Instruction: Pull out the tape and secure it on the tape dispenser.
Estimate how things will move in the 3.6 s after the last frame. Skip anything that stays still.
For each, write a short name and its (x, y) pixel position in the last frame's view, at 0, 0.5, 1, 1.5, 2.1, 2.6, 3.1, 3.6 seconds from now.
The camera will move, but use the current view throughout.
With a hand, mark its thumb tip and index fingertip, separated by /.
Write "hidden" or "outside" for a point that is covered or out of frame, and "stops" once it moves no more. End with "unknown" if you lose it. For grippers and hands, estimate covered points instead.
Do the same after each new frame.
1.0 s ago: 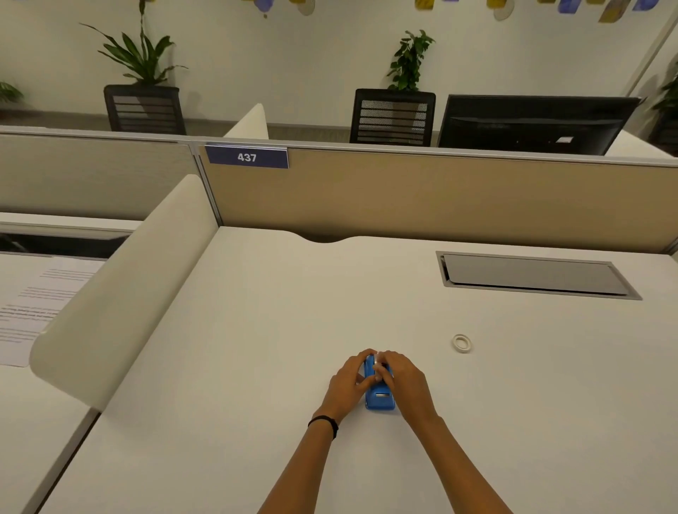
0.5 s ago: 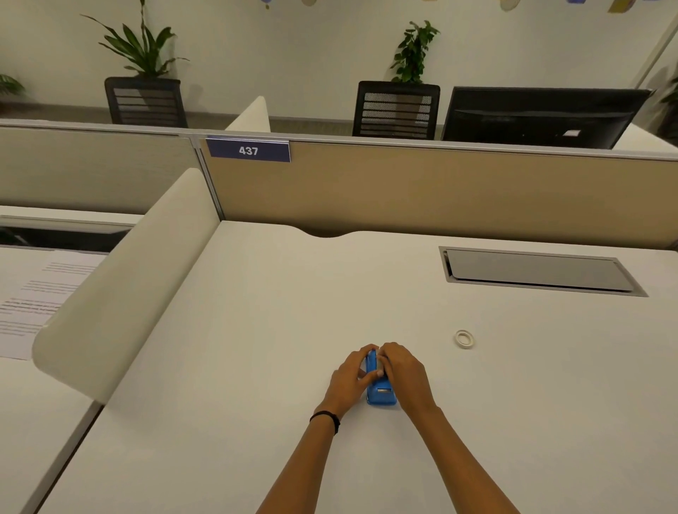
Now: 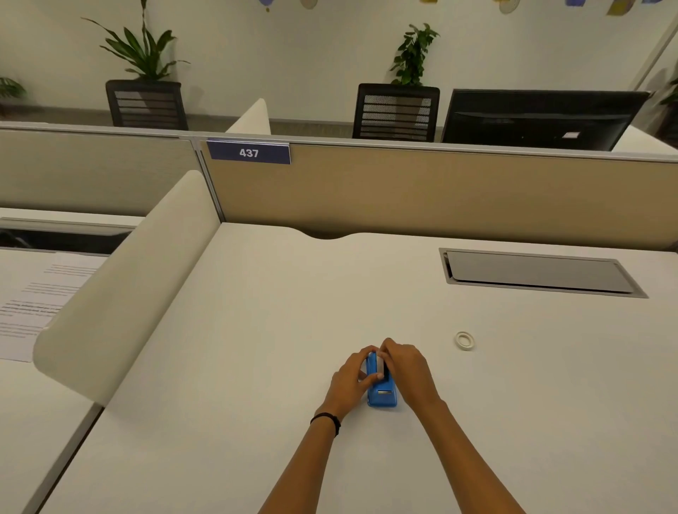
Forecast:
left hand: (383, 370)/(377, 348) (373, 361)/(375, 349) stops
right hand: (376, 353)/(384, 357) (382, 350)/(387, 359) (385, 351)/(389, 355) (380, 384)/(386, 373) (379, 406)/(382, 390) (380, 417)/(384, 398) (381, 410)/(385, 398) (382, 396)/(386, 387)

